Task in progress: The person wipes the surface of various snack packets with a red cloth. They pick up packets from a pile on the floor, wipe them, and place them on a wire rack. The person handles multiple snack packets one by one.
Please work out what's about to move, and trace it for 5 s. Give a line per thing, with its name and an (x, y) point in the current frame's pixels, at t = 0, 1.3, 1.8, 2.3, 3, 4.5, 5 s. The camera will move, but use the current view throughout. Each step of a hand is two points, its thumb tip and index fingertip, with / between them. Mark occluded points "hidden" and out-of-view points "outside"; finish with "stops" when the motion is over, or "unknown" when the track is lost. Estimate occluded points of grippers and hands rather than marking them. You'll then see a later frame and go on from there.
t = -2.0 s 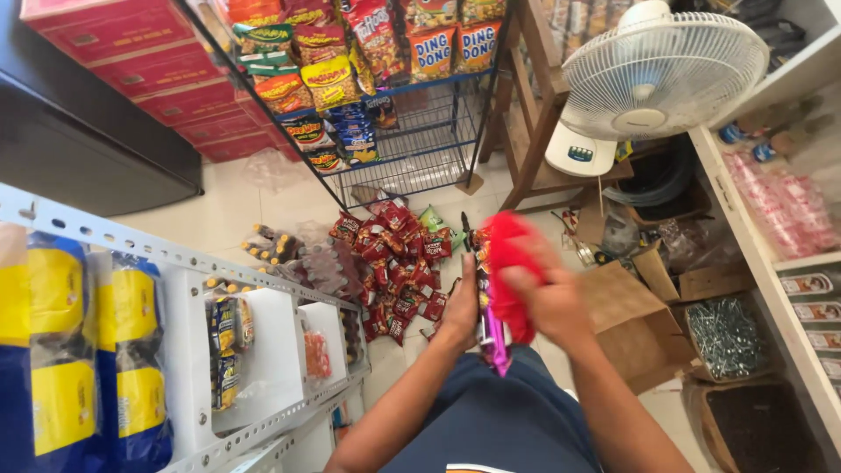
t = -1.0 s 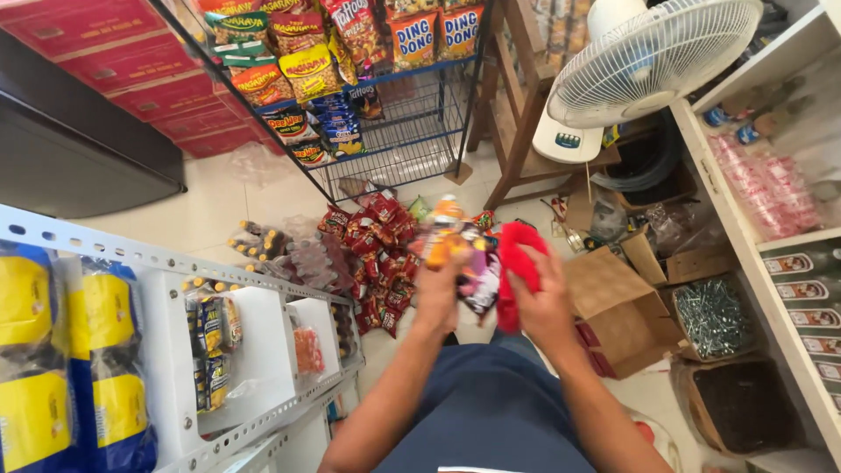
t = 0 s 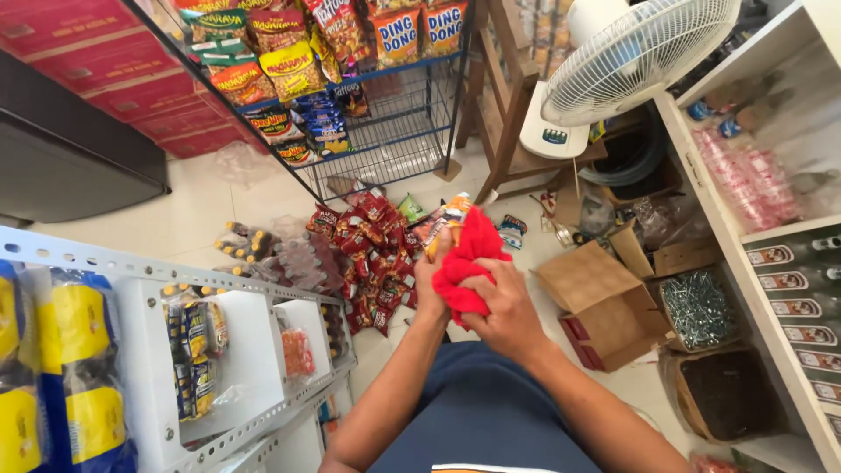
red cloth: (467, 263) (502, 254) (523, 234) (404, 207) (439, 160) (393, 195) (381, 198)
purple Tattoos snack packet: (447, 230) (440, 222) (481, 286) (456, 257) (474, 193) hidden (364, 108)
left hand: (454, 235)/(461, 241) (422, 220)/(433, 229) (470, 250)/(487, 264) (426, 236)/(445, 236) (461, 216)/(449, 182) (397, 202)/(398, 203) (385, 203)/(388, 205)
right hand: (453, 308)/(463, 276) (465, 297)/(469, 276) (518, 238)/(515, 231) (508, 287)/(495, 264) (506, 221)/(504, 192) unknown

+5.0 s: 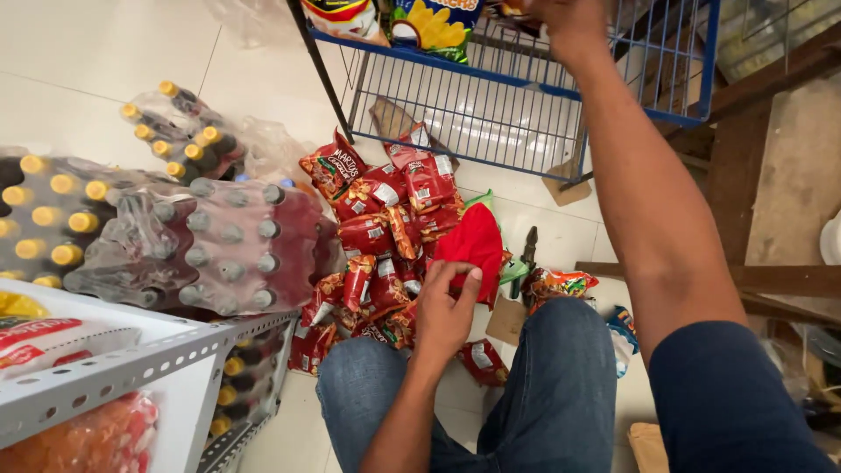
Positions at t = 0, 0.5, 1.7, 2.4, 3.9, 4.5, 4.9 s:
red cloth: (472, 250) (462, 245) outside outside hidden hidden hidden
orange Sakto snack packet: (561, 284) (561, 284) outside outside outside outside outside
left hand: (476, 272)/(476, 270) (463, 270)/(465, 267) outside unknown
right hand: (531, 3)/outside (587, 29)/(579, 43) outside outside unknown

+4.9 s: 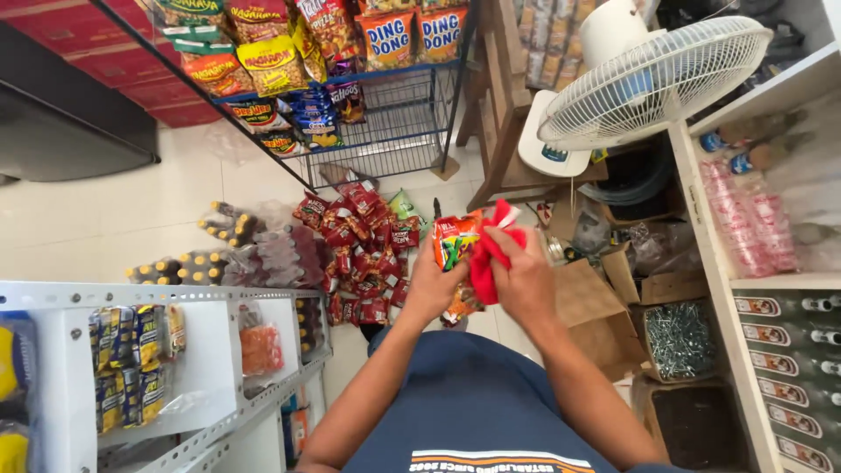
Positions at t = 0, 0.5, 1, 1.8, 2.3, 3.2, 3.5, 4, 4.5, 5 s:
red cloth: (493, 256) (494, 255) (481, 268) (489, 256) (478, 280) (455, 293) (496, 265) (479, 302) (487, 301) (501, 281)
orange Sakto snack packet: (457, 260) (464, 270) (464, 274) (462, 280) (448, 269) (438, 232) (457, 252) (441, 243) (454, 247) (467, 263)
left hand: (474, 261)/(456, 228) (482, 275)/(475, 233) (478, 278)/(478, 239) (483, 286)/(478, 245) (466, 268)/(449, 239) (434, 224)/(440, 222) (447, 231)/(460, 245) (457, 231)/(451, 229) (463, 238)/(464, 238) (482, 262)/(485, 267)
right hand: (493, 254)/(485, 229) (490, 259)/(482, 234) (470, 267)/(479, 240) (491, 257)/(494, 229) (486, 292)/(476, 253) (442, 312)/(460, 260) (495, 272)/(501, 237) (473, 298)/(483, 257) (485, 292)/(498, 248) (501, 271)/(516, 243)

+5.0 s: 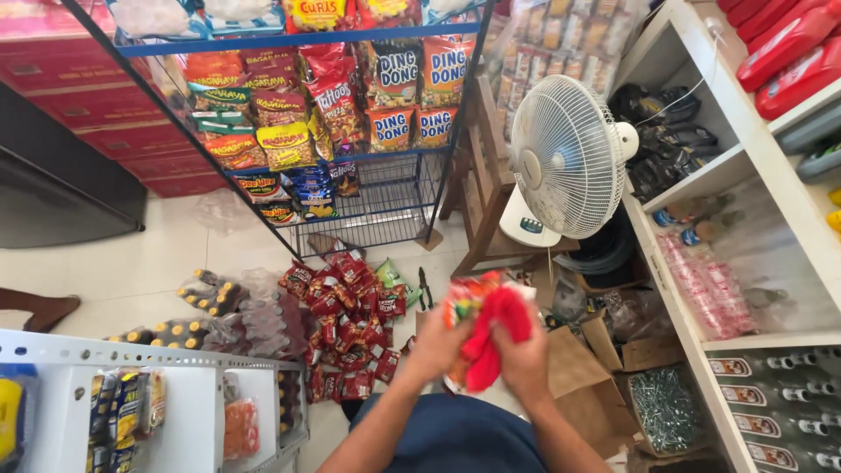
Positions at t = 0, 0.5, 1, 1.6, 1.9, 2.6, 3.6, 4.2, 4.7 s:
red cloth: (495, 332) (484, 337) (501, 305) (508, 312) (511, 316) (489, 328) (486, 332) (479, 313) (466, 330)
orange Sakto snack packet: (464, 315) (455, 297) (475, 344) (474, 338) (476, 340) (464, 341) (462, 365) (460, 326) (456, 288)
left hand: (477, 313)/(481, 318) (463, 291)/(472, 295) (488, 328)/(485, 303) (494, 326)/(486, 289) (487, 335)/(487, 295) (485, 324)/(475, 295) (486, 344)/(486, 313) (450, 291)/(490, 308) (437, 279)/(476, 264)
right hand: (495, 322)/(507, 296) (485, 324)/(496, 307) (495, 302)/(491, 291) (508, 301)/(501, 290) (510, 307)/(502, 290) (478, 320)/(479, 304) (459, 337)/(455, 322) (468, 328)/(478, 301) (468, 359)/(459, 330)

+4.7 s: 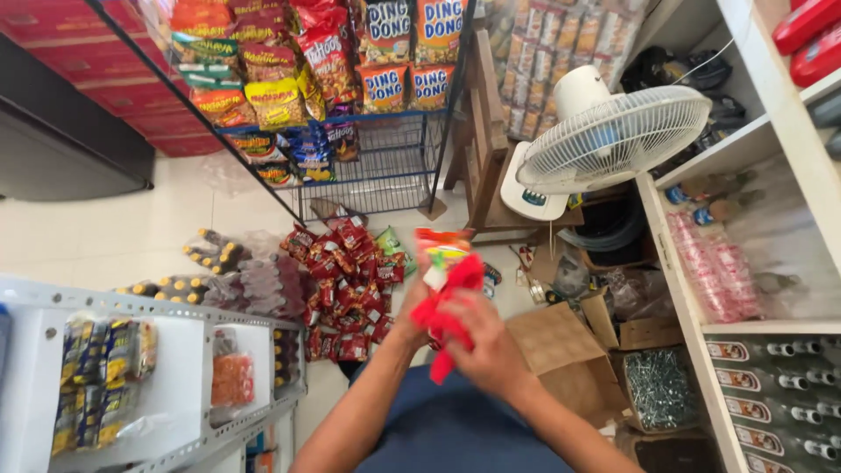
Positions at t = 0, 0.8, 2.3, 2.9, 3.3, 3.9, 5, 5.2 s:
red cloth: (448, 310) (439, 314) (477, 301) (499, 290) (487, 295) (495, 286) (490, 288) (502, 281)
orange Sakto snack packet: (442, 267) (439, 248) (456, 297) (474, 351) (459, 315) (459, 303) stops
left hand: (422, 256)/(464, 244) (452, 257)/(479, 247) (468, 285)/(480, 272) (503, 353)/(496, 315) (477, 323)/(466, 304) (478, 311)/(456, 286) (478, 319)/(464, 288) (479, 312)/(457, 283)
right hand: (448, 339)/(441, 309) (428, 349)/(428, 296) (484, 307)/(503, 250) (494, 292)/(499, 257) (484, 316)/(489, 276) (495, 290)/(485, 270) (489, 296)/(482, 273) (503, 283)/(495, 263)

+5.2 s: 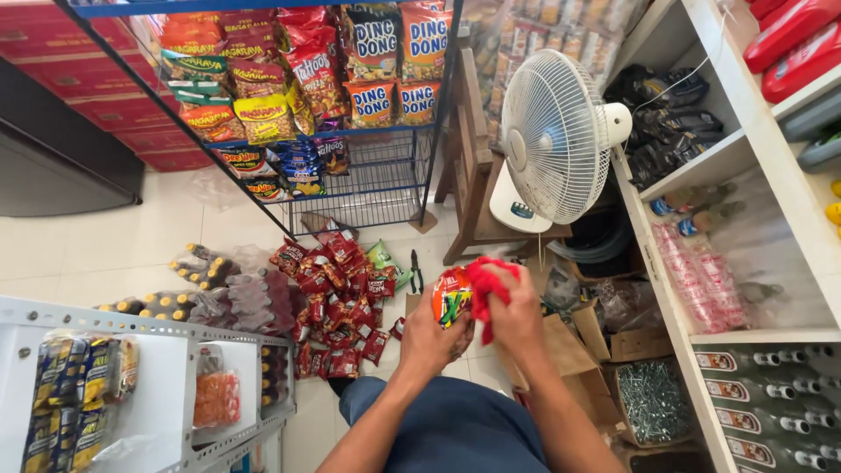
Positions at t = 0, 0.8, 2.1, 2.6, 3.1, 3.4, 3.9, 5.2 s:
red cloth: (490, 288) (461, 300) (463, 315) (449, 337) (462, 313) (450, 327) (453, 310) (472, 302)
orange Sakto snack packet: (453, 307) (442, 322) (441, 276) (430, 268) (454, 264) (445, 257) (446, 245) (436, 232)
left hand: (468, 319)/(445, 290) (467, 334)/(452, 307) (445, 283)/(451, 284) (424, 269)/(442, 268) (429, 252)/(444, 250) (442, 253)/(451, 250) (429, 246)/(458, 263) (451, 238)/(440, 232)
right hand: (491, 289)/(483, 270) (465, 306)/(453, 285) (460, 312)/(473, 266) (447, 340)/(452, 289) (469, 311)/(462, 292) (456, 327)/(459, 269) (460, 341)/(451, 286) (458, 309)/(458, 297)

